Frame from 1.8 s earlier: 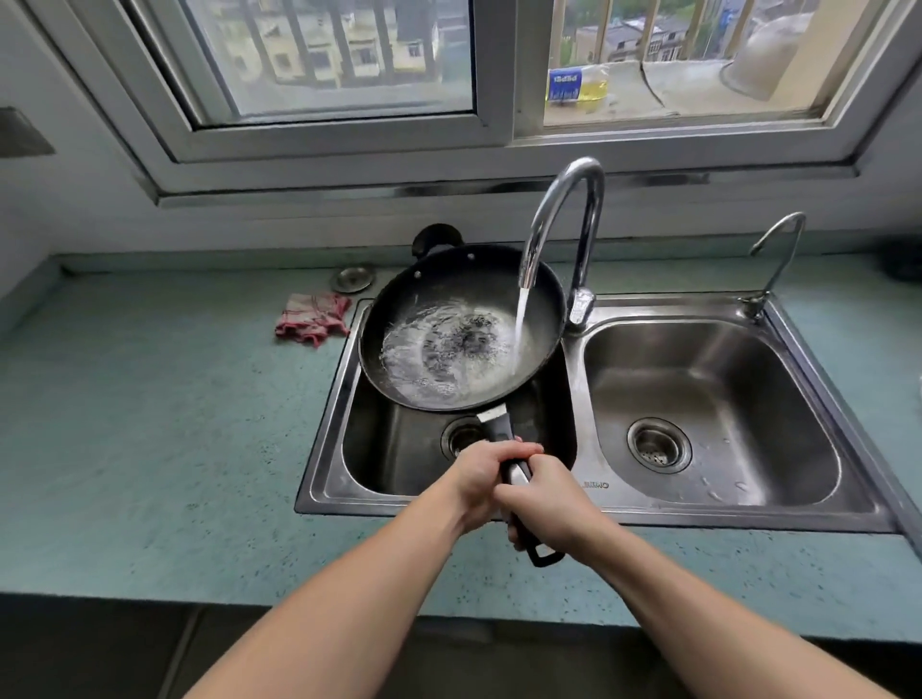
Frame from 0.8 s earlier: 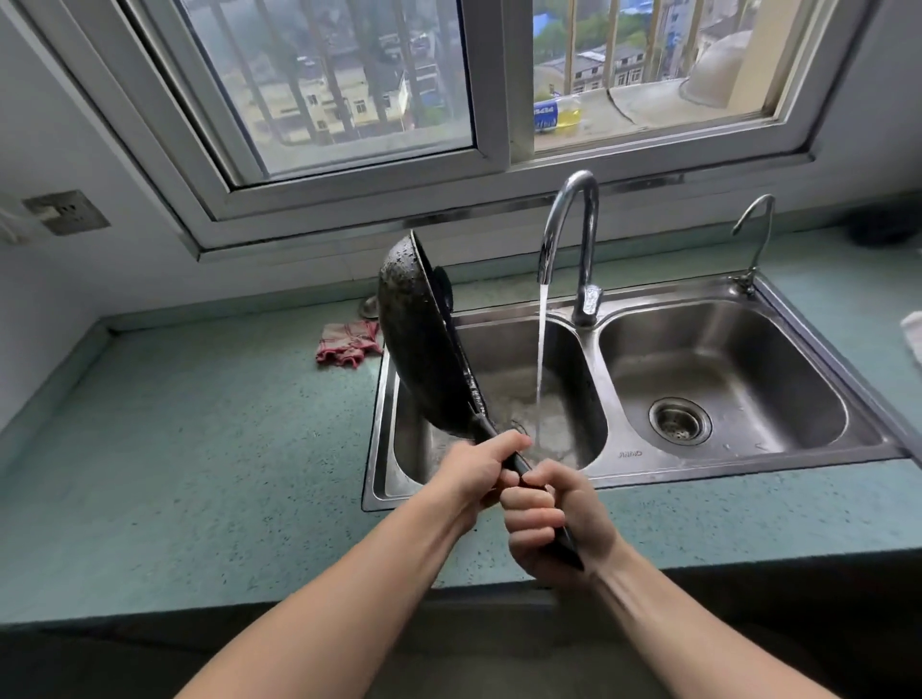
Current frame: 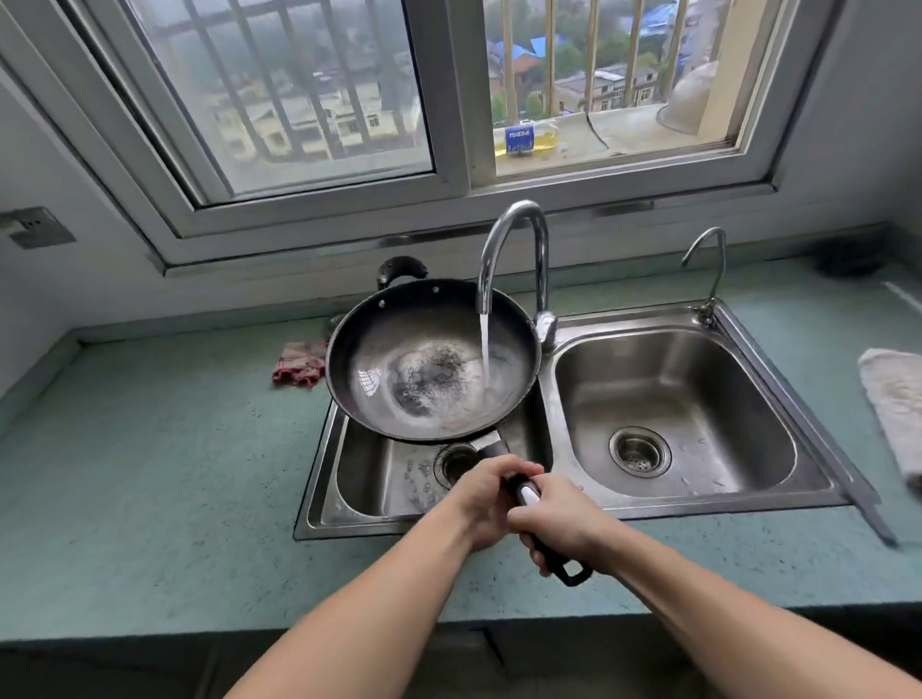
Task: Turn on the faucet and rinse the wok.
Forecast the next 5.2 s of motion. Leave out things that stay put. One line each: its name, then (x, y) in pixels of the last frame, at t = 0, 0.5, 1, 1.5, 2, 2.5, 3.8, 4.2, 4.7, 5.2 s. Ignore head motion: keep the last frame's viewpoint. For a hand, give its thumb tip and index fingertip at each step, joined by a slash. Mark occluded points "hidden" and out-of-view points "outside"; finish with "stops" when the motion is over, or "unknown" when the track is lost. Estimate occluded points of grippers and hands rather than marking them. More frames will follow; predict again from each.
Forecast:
black wok with long handle: (432, 362) (416, 326) (418, 315) (429, 322) (440, 338) (431, 411) (369, 445) (429, 395) (421, 357) (391, 394)
left hand: (544, 477)/(538, 481) (529, 430)/(535, 426) (522, 409)/(534, 401) (524, 416)/(536, 408) (534, 434)/(549, 429) (525, 483)/(530, 496) (461, 544)/(450, 555) (504, 497)/(494, 511) (518, 478)/(518, 473) (482, 512)/(480, 526)
right hand: (523, 522)/(520, 513) (509, 463)/(502, 455) (514, 433)/(502, 414) (510, 440)/(510, 435) (526, 465)/(517, 454) (515, 531)/(513, 539) (403, 590)/(400, 599) (481, 543)/(476, 544) (503, 511)/(502, 504) (449, 565)/(451, 558)

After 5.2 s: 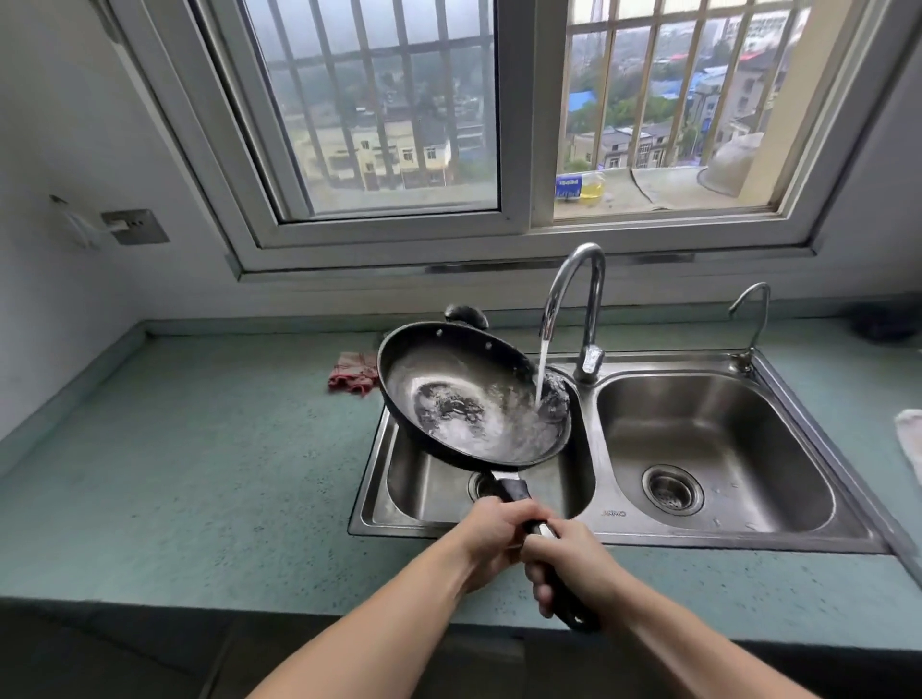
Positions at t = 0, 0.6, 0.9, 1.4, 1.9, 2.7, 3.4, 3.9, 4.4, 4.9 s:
black wok with long handle: (474, 399) (445, 427) (442, 413) (427, 433) (501, 418) (458, 375) (405, 440) (411, 419) (431, 409) (467, 424)
left hand: (548, 517)/(551, 527) (527, 534)/(514, 544) (500, 518)/(485, 538) (506, 539)/(496, 547) (578, 539)/(596, 550) (541, 499)/(534, 510) (483, 523)/(496, 547) (525, 529)/(526, 548) (533, 506)/(535, 529) (548, 538)/(529, 530)
right hand: (522, 559)/(523, 552) (495, 588)/(528, 577) (468, 577)/(509, 576) (474, 578)/(480, 578) (548, 586)/(544, 578) (520, 535)/(549, 538) (443, 571)/(458, 587) (477, 586)/(488, 567) (475, 612)/(490, 601) (525, 611)/(521, 610)

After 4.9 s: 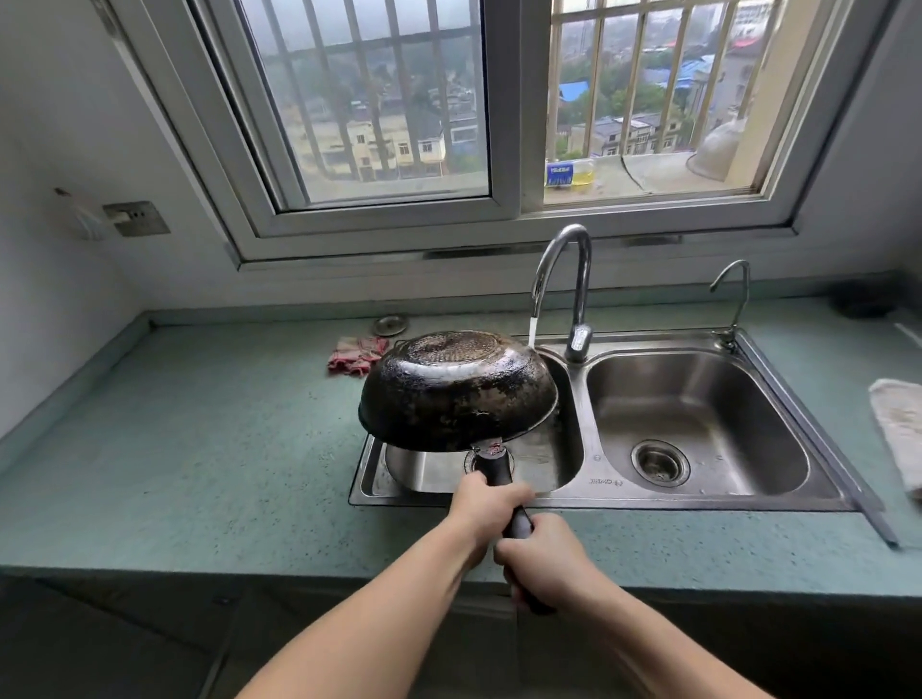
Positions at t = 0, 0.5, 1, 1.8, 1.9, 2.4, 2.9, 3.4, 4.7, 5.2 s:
black wok with long handle: (458, 392) (490, 372) (501, 351) (495, 358) (494, 364) (490, 403) (477, 426) (470, 404) (544, 383) (540, 384)
left hand: (533, 495)/(518, 491) (568, 470)/(552, 470) (576, 438)/(565, 436) (563, 454)/(553, 451) (561, 467)/(548, 461) (562, 518)/(545, 513) (561, 555)/(539, 547) (540, 509)/(525, 527) (597, 482)/(584, 484) (589, 473)/(583, 469)
right hand: (512, 558)/(508, 555) (557, 522)/(553, 516) (572, 476)/(571, 474) (553, 495)/(555, 492) (549, 507)/(546, 503) (536, 569)/(543, 573) (523, 618)/(528, 627) (497, 582)/(511, 578) (576, 509)/(590, 509) (570, 487)/(591, 485)

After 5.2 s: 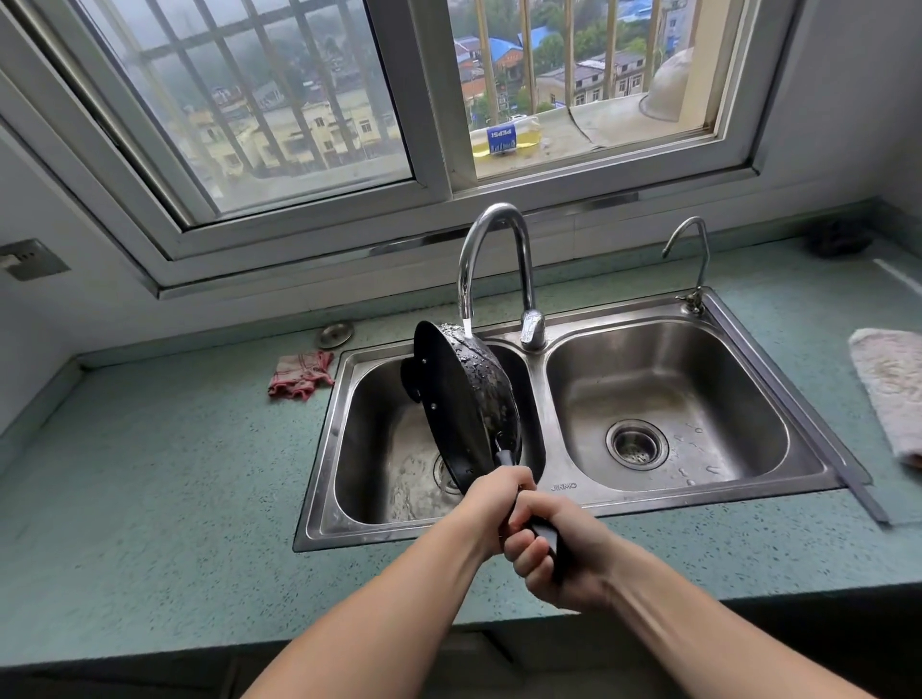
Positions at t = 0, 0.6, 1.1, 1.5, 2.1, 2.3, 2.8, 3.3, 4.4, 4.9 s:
black wok with long handle: (467, 404) (466, 380) (460, 376) (470, 386) (448, 413) (439, 423) (406, 451) (397, 446) (414, 420) (463, 396)
left hand: (537, 495)/(528, 494) (535, 428)/(512, 443) (522, 416)/(503, 429) (519, 451)/(503, 462) (503, 525)/(487, 534) (498, 551)/(490, 570) (483, 565)/(448, 590) (495, 560)/(466, 591) (517, 491)/(486, 540) (570, 479)/(545, 520)
right hand: (504, 527)/(525, 527) (477, 428)/(496, 445) (474, 412)/(492, 424) (481, 468)/(497, 477) (453, 579)/(468, 595) (438, 624)/(454, 625) (402, 666)/(405, 666) (429, 669)/(431, 661) (483, 596)/(478, 550) (540, 577)/(526, 516)

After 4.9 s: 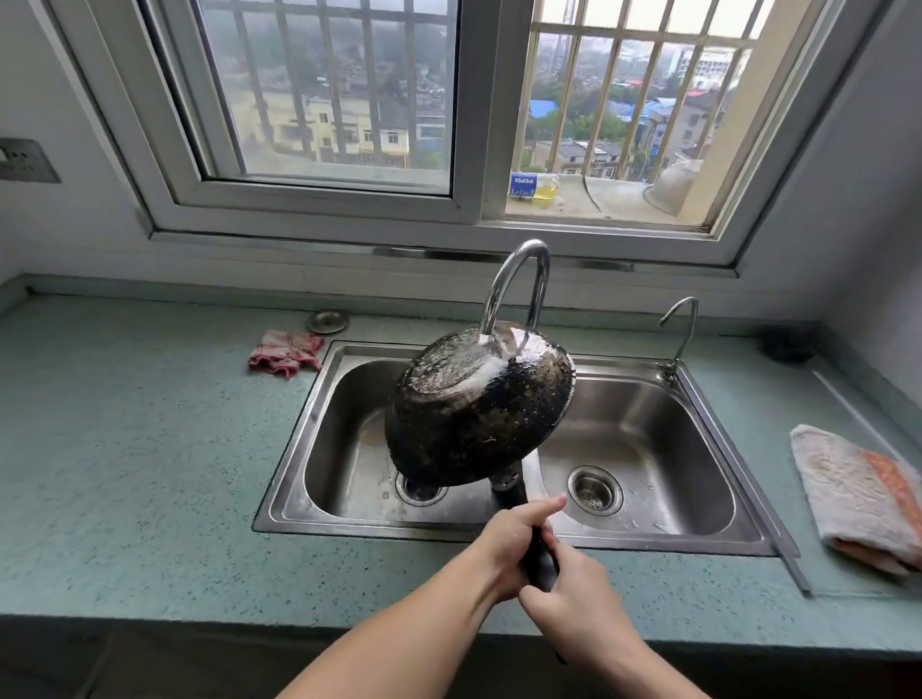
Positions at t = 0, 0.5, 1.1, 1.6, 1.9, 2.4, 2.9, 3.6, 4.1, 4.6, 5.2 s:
black wok with long handle: (480, 404) (491, 386) (469, 357) (467, 354) (469, 367) (478, 392) (475, 378) (463, 354) (469, 369) (474, 388) (473, 372)
left hand: (565, 500)/(540, 535) (579, 485)/(552, 508) (543, 451)/(532, 464) (535, 442)/(521, 455) (535, 452)/(520, 475) (551, 494)/(534, 519) (542, 477)/(528, 493) (522, 442)/(511, 452) (528, 468)/(516, 480) (535, 496)/(522, 510) (528, 472)/(513, 483)
right hand: (528, 588)/(518, 529) (541, 562)/(531, 531) (516, 512)/(510, 481) (505, 472)/(504, 488) (508, 503)/(502, 502) (507, 539)/(513, 547) (505, 514)/(507, 530) (488, 471)/(493, 485) (490, 499)/(492, 517) (494, 531)/(497, 549) (491, 502)/(494, 520)

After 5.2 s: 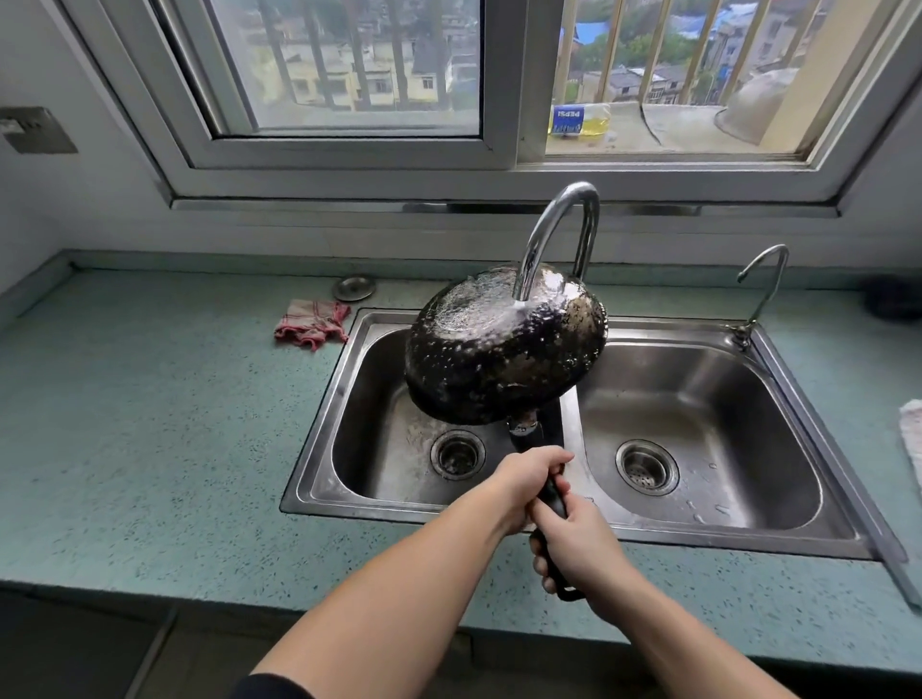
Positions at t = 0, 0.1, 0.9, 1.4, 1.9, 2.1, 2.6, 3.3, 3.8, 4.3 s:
black wok with long handle: (506, 346) (504, 342) (499, 333) (502, 366) (495, 410) (486, 426) (452, 433) (387, 415) (461, 424) (463, 393)
left hand: (570, 460)/(553, 475) (569, 453)/(552, 467) (563, 436)/(554, 453) (571, 491)/(564, 509) (575, 551)/(565, 563) (569, 570)/(557, 587) (533, 562)/(515, 577) (470, 495)/(439, 529) (508, 529)/(494, 545) (495, 515)/(489, 541)
right hand: (527, 495)/(530, 516) (527, 488)/(528, 506) (531, 480)/(525, 488) (528, 531)/(532, 548) (529, 597)/(536, 630) (521, 620)/(530, 657) (486, 639)/(482, 662) (401, 594)/(410, 564) (448, 614)/(457, 602) (443, 589)/(464, 577)

